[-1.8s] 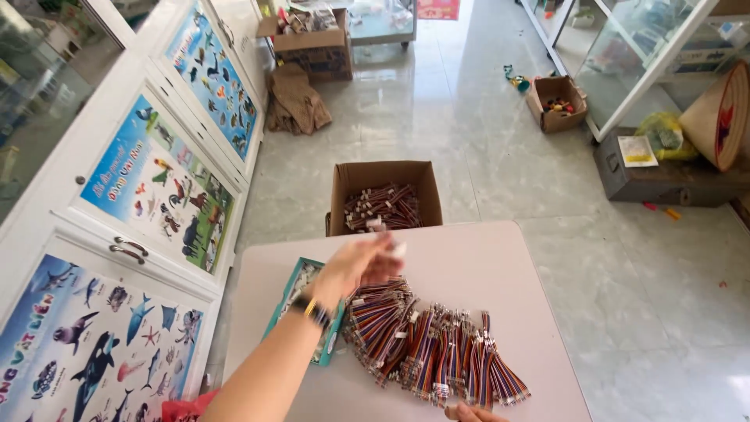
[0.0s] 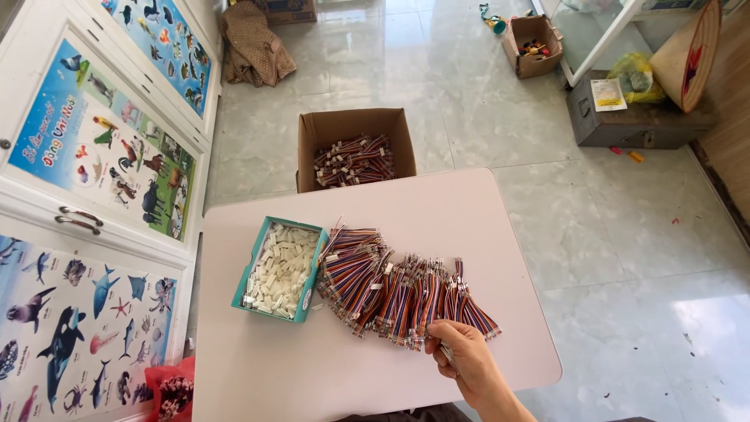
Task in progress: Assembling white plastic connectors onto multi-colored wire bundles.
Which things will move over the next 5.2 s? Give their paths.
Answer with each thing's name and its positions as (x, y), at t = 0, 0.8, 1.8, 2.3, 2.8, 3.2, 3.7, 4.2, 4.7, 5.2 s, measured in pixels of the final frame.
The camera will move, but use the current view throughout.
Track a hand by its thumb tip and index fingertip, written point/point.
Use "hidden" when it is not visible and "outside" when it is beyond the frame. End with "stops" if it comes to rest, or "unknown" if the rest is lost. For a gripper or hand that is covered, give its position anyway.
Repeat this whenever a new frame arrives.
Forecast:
multi-colored wire bundle: (431, 312) (413, 322) (415, 340) (413, 348) (397, 358) (377, 368) (376, 368) (383, 365) (409, 347) (399, 344)
white plastic connector: hidden hidden (434, 319) (423, 344) (426, 351) (428, 350) (428, 351) (425, 350) (422, 343) (416, 345)
left hand: outside/(294, 416) (412, 303)/(424, 300) (422, 349)/(431, 357) (415, 358)/(424, 366) (415, 360)/(417, 372) (413, 359)/(413, 371) (414, 358)/(412, 371) (414, 359)/(413, 368) (413, 352)/(408, 370) (402, 352)/(397, 372)
right hand: (432, 324)/(430, 334) (420, 347)/(415, 351) (441, 329)/(430, 318) (433, 343)/(424, 351) (438, 356)/(426, 348) (440, 352)/(427, 341) (440, 352)/(428, 341) (436, 350)/(428, 345) (423, 350)/(422, 340) (416, 353)/(413, 341)

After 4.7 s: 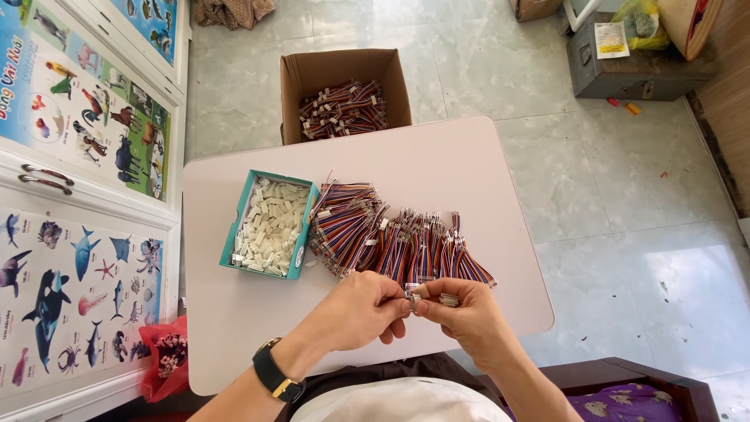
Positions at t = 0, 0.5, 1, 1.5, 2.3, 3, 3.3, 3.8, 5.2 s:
multi-colored wire bundle: (405, 305) (394, 301) (326, 319) (298, 319) stops
multi-colored wire bundle: hidden hidden (472, 277) (479, 271) (409, 293) (388, 311) (390, 329) (408, 326) (404, 310)
white plastic connector: (416, 301) (410, 304) (349, 319) (343, 316) (331, 309) (331, 309) (331, 309) hidden hidden
white plastic connector: hidden hidden hidden hidden hidden (428, 279) (422, 287) (417, 300) (423, 305)
left hand: (408, 310)/(403, 328) (397, 310)/(392, 330) (340, 322)/(341, 328) (400, 312)/(408, 313) (409, 274)/(425, 267) (405, 298)/(416, 302) (409, 318)/(419, 323) (412, 326)/(420, 335) (412, 321)/(409, 330)
right hand: (418, 308)/(416, 299) (411, 312)/(407, 300) (468, 287)/(467, 294) (491, 290)/(486, 293) (424, 327)/(416, 333) (442, 295)/(425, 278) (430, 299)/(419, 288) (428, 310)/(416, 298) (433, 307)/(424, 300)

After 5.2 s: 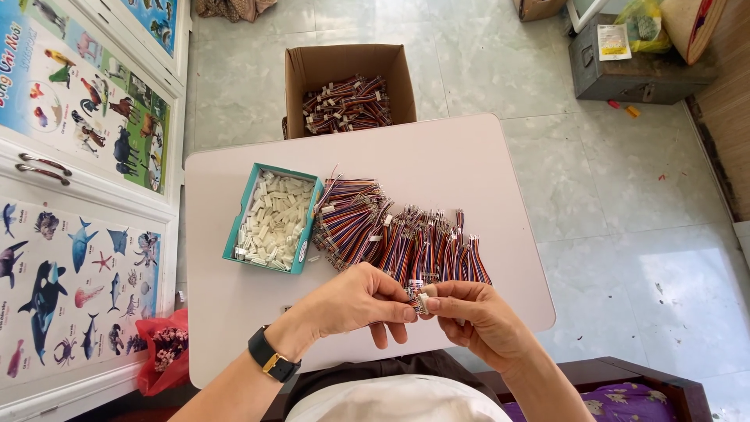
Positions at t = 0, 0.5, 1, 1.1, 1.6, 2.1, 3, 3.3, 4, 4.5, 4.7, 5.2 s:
multi-colored wire bundle: (405, 305) (399, 301) (401, 299) (399, 293) (406, 300) (406, 307) (412, 301) (415, 300) (355, 294) (323, 301) stops
multi-colored wire bundle: hidden hidden hidden hidden hidden hidden hidden hidden (488, 263) (433, 265) (426, 265) (423, 322)
white plastic connector: (424, 301) (418, 297) (416, 301) (413, 295) (418, 302) (422, 300) (423, 299) (424, 299) (382, 297) (351, 296) stops
left hand: (414, 316)/(411, 325) (411, 304)/(410, 322) (405, 306)/(397, 324) (404, 306)/(399, 322) (409, 311)/(404, 324) (411, 298)/(407, 298) (405, 308)/(402, 309) (408, 308)/(404, 305) (367, 289)/(365, 280) (441, 280)/(441, 286) (440, 286)/(452, 279) (443, 300)/(454, 310)
right hand: (434, 303)/(425, 296) (425, 302)/(420, 293) (420, 303)/(415, 292) (416, 304)/(412, 292) (421, 310)/(417, 300) (427, 305)/(424, 297) (426, 302)/(423, 296) (425, 305)/(423, 297) (484, 286)/(494, 290) (452, 301)/(437, 309) (441, 302)/(434, 312) (445, 280)/(429, 282)

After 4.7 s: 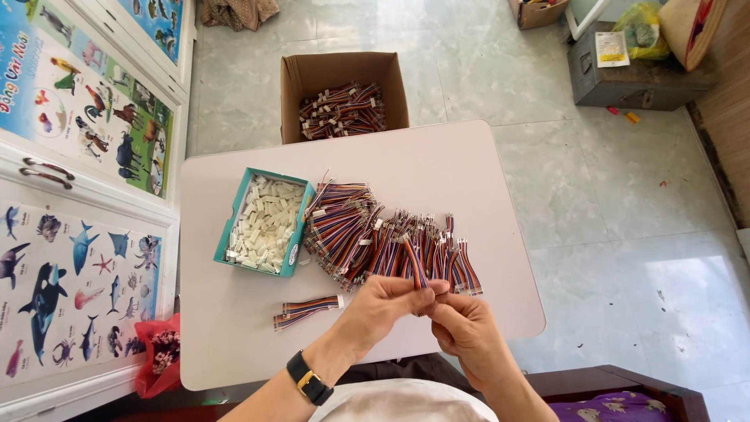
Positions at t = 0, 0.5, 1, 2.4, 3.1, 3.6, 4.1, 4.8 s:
multi-colored wire bundle: (416, 270) (411, 327) (384, 316) (399, 319) (369, 328) stops
white plastic connector: hidden hidden (428, 287) (419, 313) (416, 312) stops
left hand: (428, 291)/(441, 284) (429, 305)/(441, 316) (404, 304)/(416, 310) (408, 325)/(413, 333) (399, 323)/(400, 332) (398, 322)/(397, 333) stops
right hand: (431, 307)/(424, 317) (434, 285)/(419, 287) (439, 298)/(424, 288) (423, 313)/(409, 305) (428, 309)/(418, 306) stops

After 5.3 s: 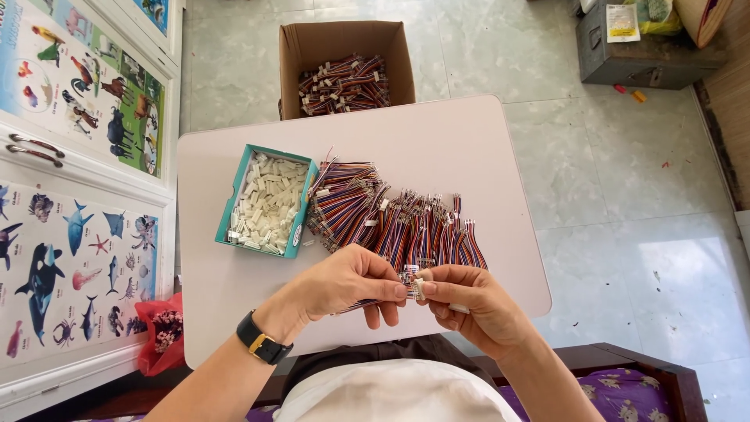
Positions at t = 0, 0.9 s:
multi-colored wire bundle: (370, 301) (397, 297)

